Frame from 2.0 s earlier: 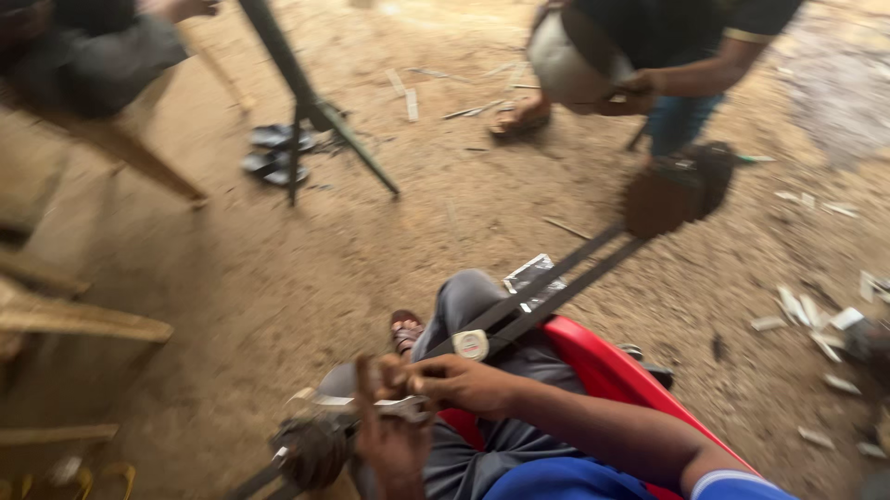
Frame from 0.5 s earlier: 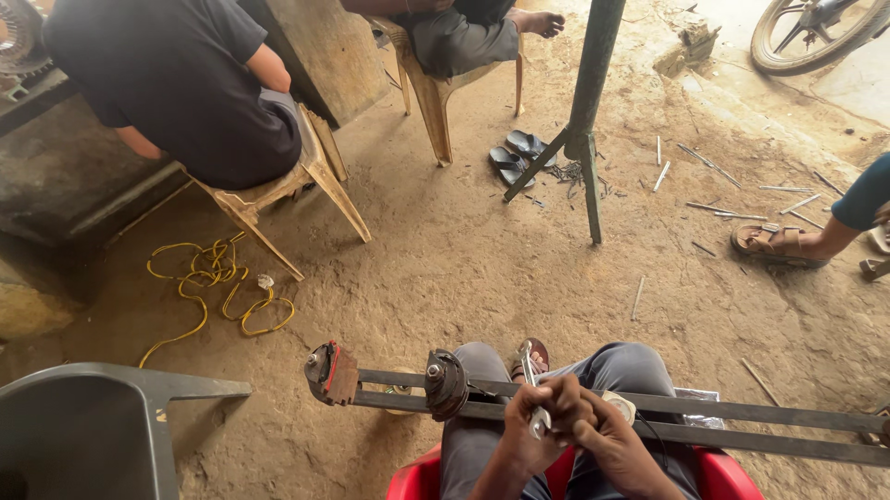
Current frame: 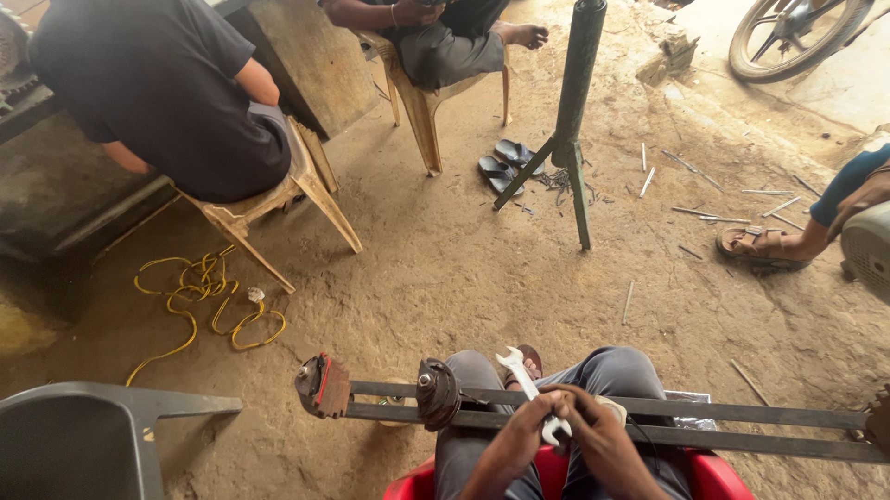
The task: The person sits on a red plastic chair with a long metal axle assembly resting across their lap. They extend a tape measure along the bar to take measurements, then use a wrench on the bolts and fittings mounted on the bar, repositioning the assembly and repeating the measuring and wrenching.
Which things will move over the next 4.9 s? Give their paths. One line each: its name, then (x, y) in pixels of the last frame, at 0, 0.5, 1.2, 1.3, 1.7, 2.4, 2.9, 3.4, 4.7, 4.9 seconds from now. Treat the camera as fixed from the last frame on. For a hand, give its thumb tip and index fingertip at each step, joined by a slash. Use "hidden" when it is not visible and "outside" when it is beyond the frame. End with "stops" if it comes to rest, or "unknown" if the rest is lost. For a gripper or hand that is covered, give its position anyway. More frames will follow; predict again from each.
silver open-ended wrench: (535, 396) (552, 426) (645, 406) (642, 406) (586, 410) (583, 424) (513, 376) hidden hidden hidden
blue and white tape measure: (613, 411) (613, 411) (596, 428) (583, 420) (591, 425) (602, 421) (626, 402) (624, 392) (620, 396) (604, 397)
left hand: (553, 385)/(568, 407) (587, 434)/(585, 420) (607, 454)/(613, 428) (594, 427)/(596, 408) (559, 397)/(597, 407) (580, 399)/(611, 398) (529, 349)/(541, 336) (606, 354)/(614, 344) (592, 377)/(593, 368) (606, 398)/(599, 372)
right hand: (560, 403)/(545, 396) (564, 436)/(548, 437) (640, 414)/(623, 423) (632, 417)/(617, 423) (588, 432)/(577, 432) (602, 412)/(588, 392) (636, 396)/(625, 376) (603, 389)/(618, 370) (596, 400)/(626, 378) (581, 404)/(609, 377)

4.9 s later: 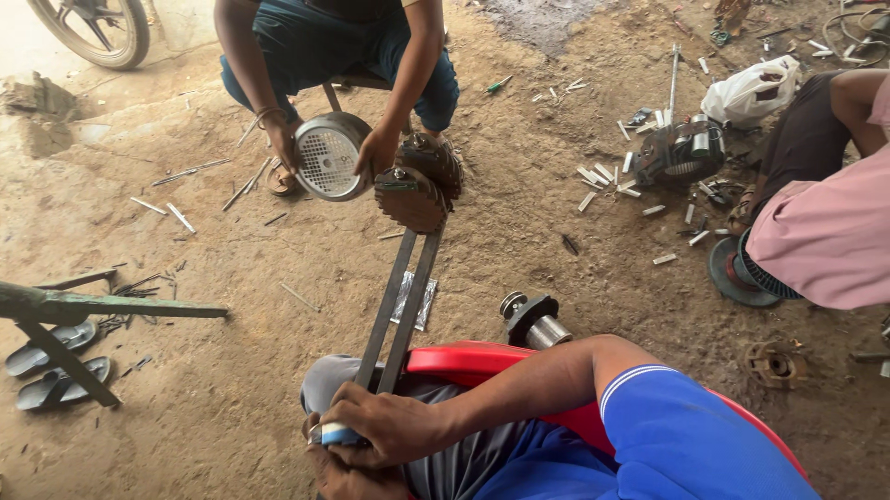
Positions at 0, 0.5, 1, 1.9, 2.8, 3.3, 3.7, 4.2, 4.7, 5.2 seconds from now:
silver open-ended wrench: hidden hidden (332, 455) (334, 470) outside outside outside outside (325, 499) (380, 479)
blue and white tape measure: (341, 435) (347, 457) (383, 438) (385, 434) (376, 437) (376, 440) (381, 442) (389, 440) (406, 420) (410, 443)
left hand: (343, 434)/(323, 417) (291, 448)/(289, 431) (348, 456)/(346, 438) (313, 480)/(316, 465) outside outside outside outside outside (340, 462)/(352, 439)
right hand: (342, 461)/(325, 420) (357, 481)/(329, 445) (393, 463)/(363, 428) (387, 449)/(367, 428) (385, 446)/(361, 433) (391, 434)/(368, 424) (402, 424)/(364, 446) (387, 454)/(366, 442) (399, 427)/(384, 426) (416, 479)/(392, 466)

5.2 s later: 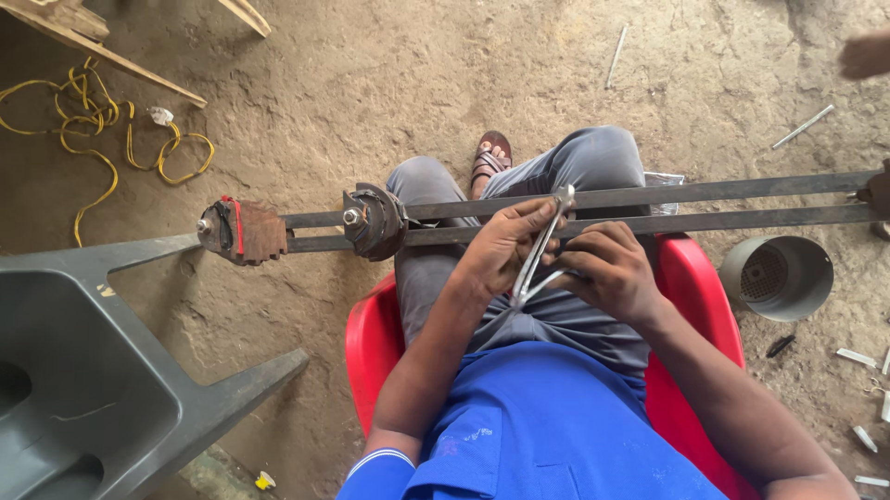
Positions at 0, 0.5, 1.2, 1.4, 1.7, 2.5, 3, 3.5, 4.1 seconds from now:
silver open-ended wrench: (540, 247) (561, 234) (563, 264) (571, 254) (584, 250) (591, 248) (558, 233) (486, 237) (461, 226)
blue and white tape measure: (587, 267) (590, 253) (633, 252) (650, 247) (660, 243) (672, 223) (662, 225) (585, 261) (573, 267)
left hand: (544, 203)/(565, 205) (566, 236)/(563, 230) (560, 282)/(562, 268) (567, 274)/(576, 248) (573, 271)/(571, 254) (583, 257)/(583, 249) (562, 246)/(567, 244) (472, 210)/(484, 211) (413, 201)/(441, 212)
right hand: (553, 282)/(560, 257) (570, 268)/(573, 245) (615, 274)/(611, 230) (625, 259)/(628, 220) (631, 252)/(632, 227) (658, 230)/(654, 207) (646, 229)/(646, 208) (563, 271)/(574, 241) (552, 277)/(563, 249)

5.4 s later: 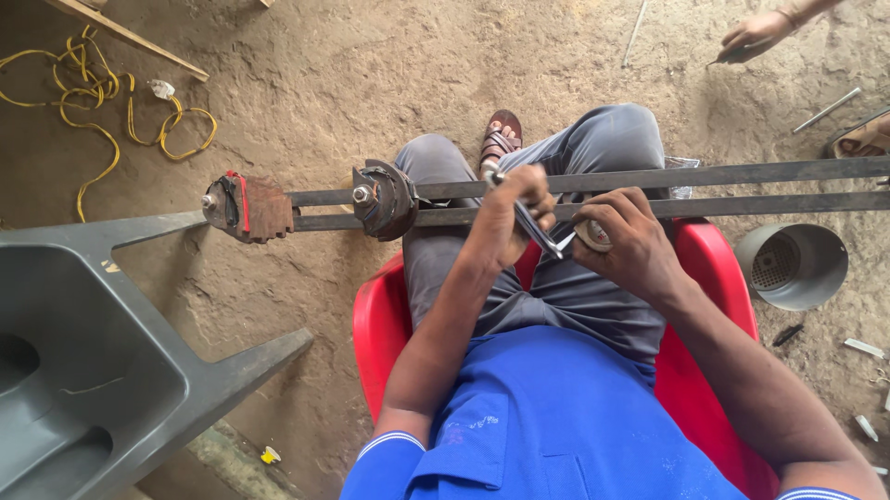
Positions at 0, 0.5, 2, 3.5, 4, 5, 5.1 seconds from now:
silver open-ended wrench: (523, 214) (525, 211) (571, 228) (576, 217) (579, 227) (515, 210) (514, 219)
blue and white tape measure: (594, 233) (583, 245) (648, 216) (642, 206) (658, 212) (607, 241) (597, 243)
left hand: (536, 168)/(520, 189) (492, 144)/(516, 177) (596, 251)/(580, 220) (594, 226)/(577, 224) (585, 212)/(569, 230) (546, 193)/(529, 207) (532, 191)/(521, 202)
right hand: (575, 244)/(581, 214) (566, 252)/(567, 225) (615, 220)/(644, 202) (614, 208)/(633, 186) (626, 203)/(647, 197) (579, 241)/(599, 221) (570, 244)/(589, 225)

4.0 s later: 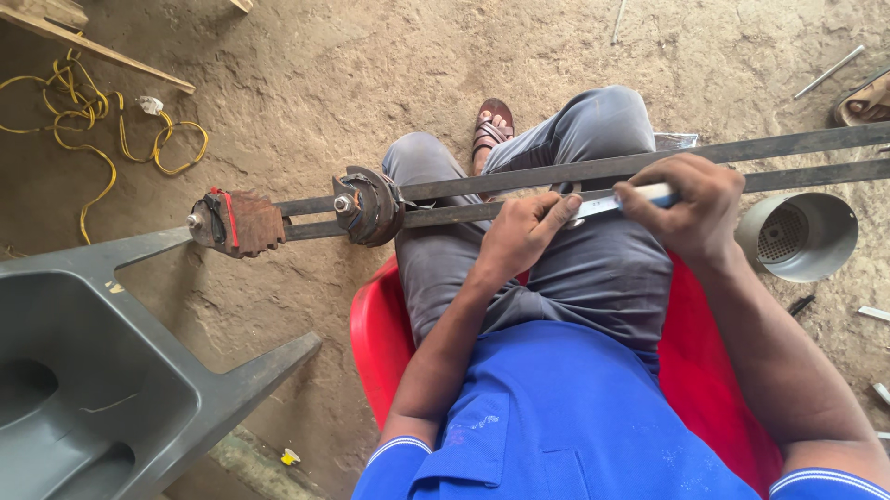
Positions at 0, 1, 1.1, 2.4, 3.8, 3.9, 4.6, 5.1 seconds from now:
silver open-ended wrench: (572, 217) (504, 204) (505, 213) (469, 210) (522, 207) (523, 215) (541, 215) (544, 199)
blue and white tape measure: (651, 196) (600, 229) (590, 232) (569, 230) (569, 254) (567, 263) (567, 255) (557, 248)
left hand: (575, 202)/(562, 220) (535, 185)/(519, 200) (521, 183)/(510, 195) (410, 181)/(428, 196) (518, 163)/(520, 179) (533, 172)/(523, 185) (556, 181)/(537, 171) (555, 186)/(555, 183)
right hand: (617, 188)/(638, 181) (570, 232)/(589, 210) (562, 235)/(580, 215) (552, 240)/(565, 214) (556, 260)/(541, 243) (549, 273)/(549, 234) (546, 287)/(555, 239) (545, 273)/(544, 236)

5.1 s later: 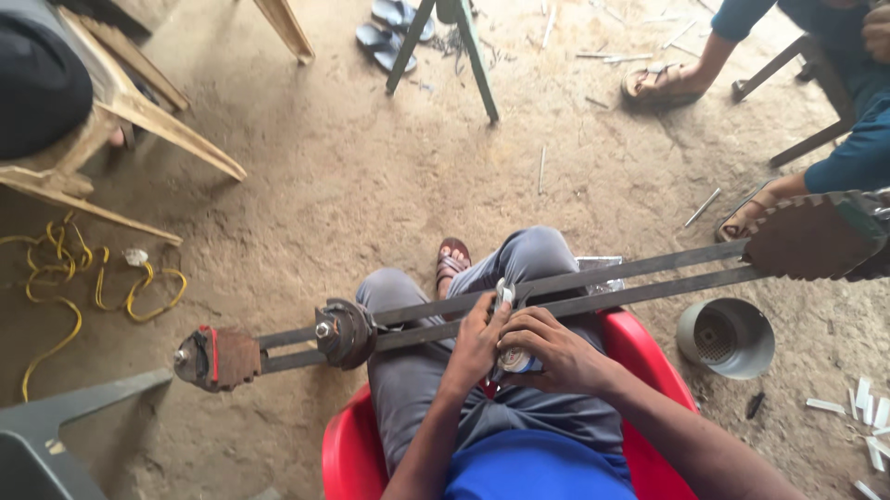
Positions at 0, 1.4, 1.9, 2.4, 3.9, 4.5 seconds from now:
silver open-ended wrench: (499, 317) hidden hidden hidden (431, 299) hidden
blue and white tape measure: (516, 360) hidden hidden (516, 261) (458, 245) (517, 325)

